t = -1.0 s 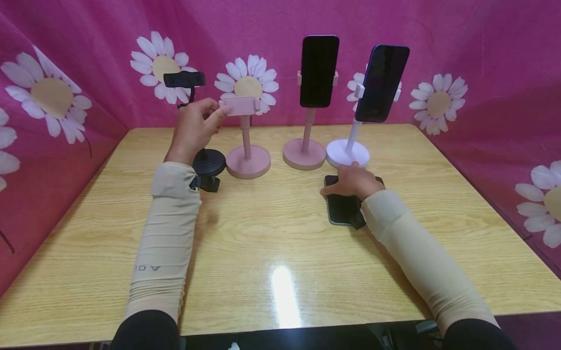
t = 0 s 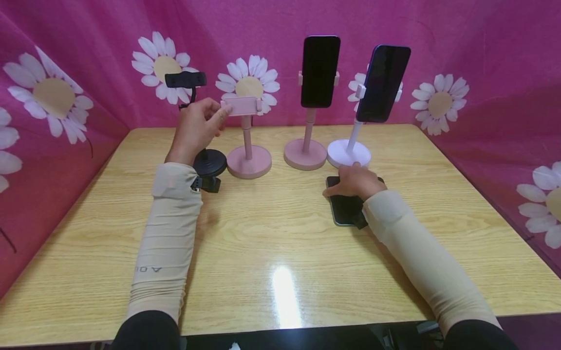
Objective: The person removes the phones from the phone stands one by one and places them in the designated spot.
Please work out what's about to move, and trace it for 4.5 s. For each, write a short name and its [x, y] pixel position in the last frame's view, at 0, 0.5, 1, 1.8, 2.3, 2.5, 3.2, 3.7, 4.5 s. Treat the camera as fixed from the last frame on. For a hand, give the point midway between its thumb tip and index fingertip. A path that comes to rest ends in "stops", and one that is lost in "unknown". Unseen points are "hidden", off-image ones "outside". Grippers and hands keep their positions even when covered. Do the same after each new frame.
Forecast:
tall pink phone stand: [309, 125] [309, 125] [309, 125] [309, 125] [309, 125] [309, 125] [310, 125] [307, 129] [303, 143]
purple-edged phone: [320, 72] [320, 72] [320, 72] [320, 72] [320, 72] [320, 72] [318, 72] [317, 75] [312, 87]
left hand: [233, 113] [232, 97] [294, 83] [297, 84] [299, 88] [300, 87] [299, 85] [298, 82] [298, 90]
right hand: [333, 185] [328, 160] [322, 115] [332, 84] [336, 86] [335, 86] [335, 85] [335, 85] [332, 94]

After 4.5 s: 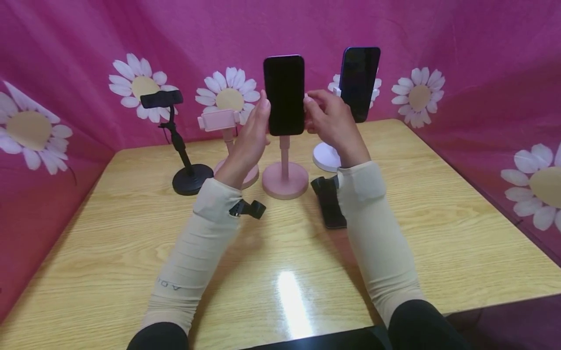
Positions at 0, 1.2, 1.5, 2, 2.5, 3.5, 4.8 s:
tall pink phone stand: [285, 149] [264, 187] [260, 195] stops
purple-edged phone: [285, 95] [259, 131] [252, 139] stops
left hand: [271, 99] [250, 144] [241, 154] [240, 156] [240, 153] [236, 160] [232, 158]
right hand: [306, 100] [284, 137] [281, 145] [279, 146] [279, 146] [256, 113] [234, 115]

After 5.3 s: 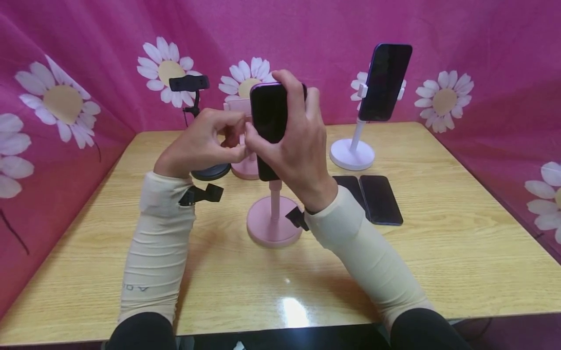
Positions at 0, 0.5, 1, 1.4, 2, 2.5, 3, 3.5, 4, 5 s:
purple-edged phone: [278, 131] [281, 134] [289, 134] [288, 135] [279, 140] [290, 141] [349, 108] [331, 123] [318, 158] [313, 183]
right hand: [265, 103] [269, 105] [277, 106] [278, 109] [270, 119] [280, 117] [346, 80] [328, 101] [312, 140] [308, 167]

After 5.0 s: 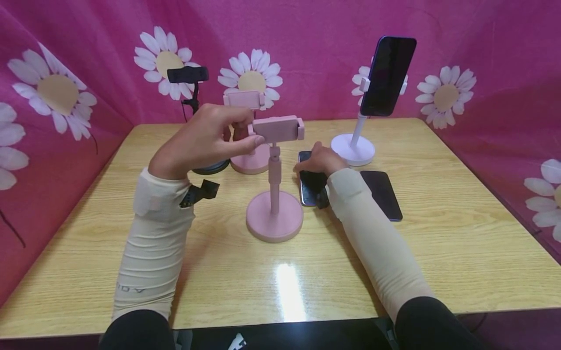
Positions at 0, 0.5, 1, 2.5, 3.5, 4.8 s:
tall pink phone stand: [275, 178] [275, 178] [275, 178] [275, 179] [278, 161] [307, 125]
purple-edged phone: [313, 179] [316, 190] [318, 195] stops
left hand: [260, 142] [259, 143] [259, 142] [262, 142] [266, 128] [298, 104]
right hand: [308, 162] [308, 174] [309, 177] [307, 127] [308, 122] [329, 98]

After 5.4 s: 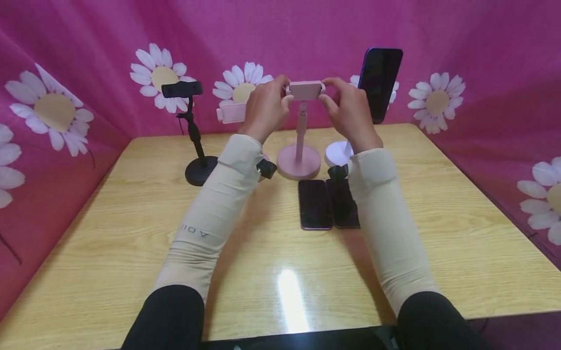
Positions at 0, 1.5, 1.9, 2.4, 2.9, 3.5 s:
blue-edged phone: [378, 86] [378, 86] [379, 86] [378, 86] [380, 78] [376, 50]
left hand: [295, 95] [357, 77] [364, 81] [364, 83] [367, 67] [350, 48]
right hand: [322, 92] [401, 76] [394, 86] [391, 85] [392, 85] [392, 68]

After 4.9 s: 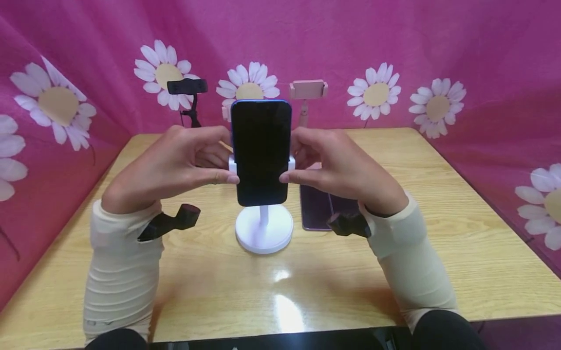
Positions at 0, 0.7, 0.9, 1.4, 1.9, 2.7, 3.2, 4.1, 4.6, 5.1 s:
blue-edged phone: [262, 152] [266, 155] [265, 156] [264, 155] [270, 155] [272, 160] [290, 158] [414, 181] [412, 196] [406, 202]
left hand: [248, 166] [247, 181] [254, 176] [242, 178] [237, 176] [245, 176] [248, 176] [252, 180] stops
right hand: [286, 169] [275, 145] [263, 124] [242, 122] [251, 121] [251, 134] [277, 129] [394, 160] [392, 179] [392, 180]

